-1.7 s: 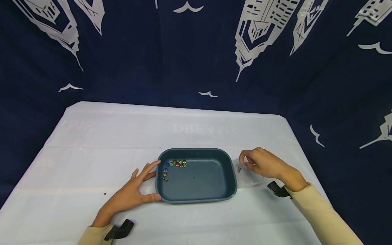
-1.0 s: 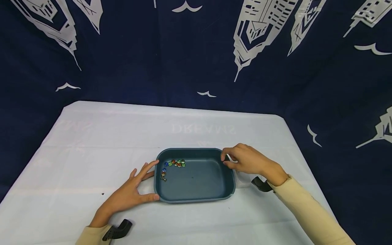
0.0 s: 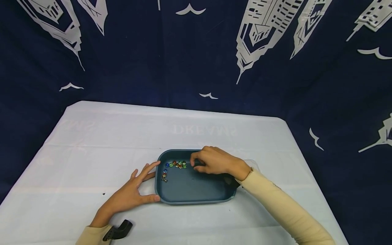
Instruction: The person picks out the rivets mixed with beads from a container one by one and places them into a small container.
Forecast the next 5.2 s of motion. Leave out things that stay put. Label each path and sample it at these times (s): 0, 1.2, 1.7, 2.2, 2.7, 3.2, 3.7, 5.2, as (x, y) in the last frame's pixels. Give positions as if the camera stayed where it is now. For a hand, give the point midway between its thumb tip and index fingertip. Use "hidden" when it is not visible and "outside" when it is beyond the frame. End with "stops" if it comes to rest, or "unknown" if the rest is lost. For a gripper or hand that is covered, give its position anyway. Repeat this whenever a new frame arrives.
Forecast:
small metal rivet: (166, 181) (166, 181) (166, 181) (166, 182) (168, 179) (174, 177) (183, 171) (226, 164)
right hand: (197, 168) (172, 179) (169, 182) (169, 184) (171, 180) (178, 178) (186, 171) (230, 164)

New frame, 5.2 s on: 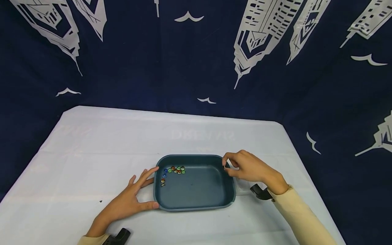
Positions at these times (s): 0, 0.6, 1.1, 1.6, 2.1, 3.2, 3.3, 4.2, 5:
small metal rivet: (225, 168) (238, 171) (237, 177) stops
right hand: (228, 168) (242, 172) (246, 170) (235, 169) (218, 170) (175, 178) (173, 180) (168, 186) (170, 186)

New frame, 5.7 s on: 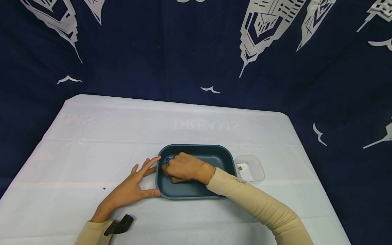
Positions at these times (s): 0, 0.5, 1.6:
small metal rivet: hidden (178, 168) (225, 155)
right hand: (174, 175) (182, 168) (229, 157)

